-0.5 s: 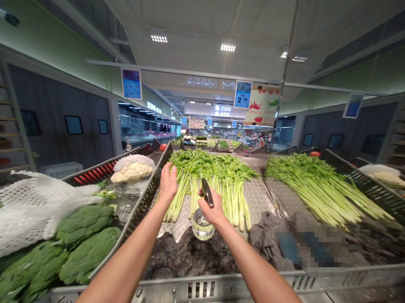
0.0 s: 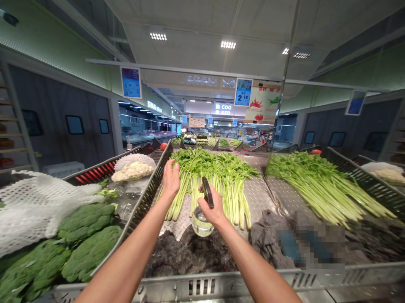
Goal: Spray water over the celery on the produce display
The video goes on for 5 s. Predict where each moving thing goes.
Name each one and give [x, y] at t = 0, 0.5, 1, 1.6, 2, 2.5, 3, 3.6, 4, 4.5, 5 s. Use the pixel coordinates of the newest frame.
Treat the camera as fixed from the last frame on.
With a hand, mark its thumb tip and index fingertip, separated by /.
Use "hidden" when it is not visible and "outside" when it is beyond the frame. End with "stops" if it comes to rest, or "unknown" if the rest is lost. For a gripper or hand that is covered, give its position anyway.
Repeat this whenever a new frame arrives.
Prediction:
clear spray bottle with black trigger head: [204, 212] [216, 218] [237, 218] [258, 220] [257, 222] [243, 220] [222, 215] [198, 219] [199, 223] [226, 215] [239, 218]
left hand: [176, 164]/[176, 160] [188, 167]/[187, 162] [203, 170]/[201, 164] [210, 171]/[209, 165] [213, 173]/[211, 167] [206, 172]/[205, 166] [191, 170]/[190, 165] [169, 170]/[169, 165] [169, 171]/[170, 166] [192, 171]/[192, 166] [204, 174]/[203, 168]
right hand: [201, 198]/[200, 191] [213, 203]/[211, 197] [235, 202]/[234, 197] [256, 204]/[256, 199] [255, 206]/[254, 201] [242, 204]/[241, 198] [221, 200]/[219, 195] [195, 203]/[193, 197] [195, 206]/[193, 201] [223, 199]/[222, 195] [237, 201]/[235, 196]

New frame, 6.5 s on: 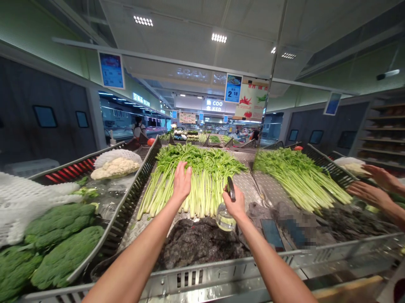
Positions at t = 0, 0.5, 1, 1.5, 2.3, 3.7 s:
clear spray bottle with black trigger head: [227, 209] [204, 208] [182, 214] [193, 208] [221, 207] [236, 206]
left hand: [190, 168]/[189, 162] [170, 167]/[170, 162] [156, 166]/[156, 161] [163, 165]/[162, 160] [191, 165]/[189, 160] [195, 168]/[194, 162]
right hand: [226, 192]/[224, 190] [201, 192]/[199, 191] [178, 199]/[176, 195] [190, 193]/[188, 189] [219, 191]/[218, 188] [235, 190]/[234, 189]

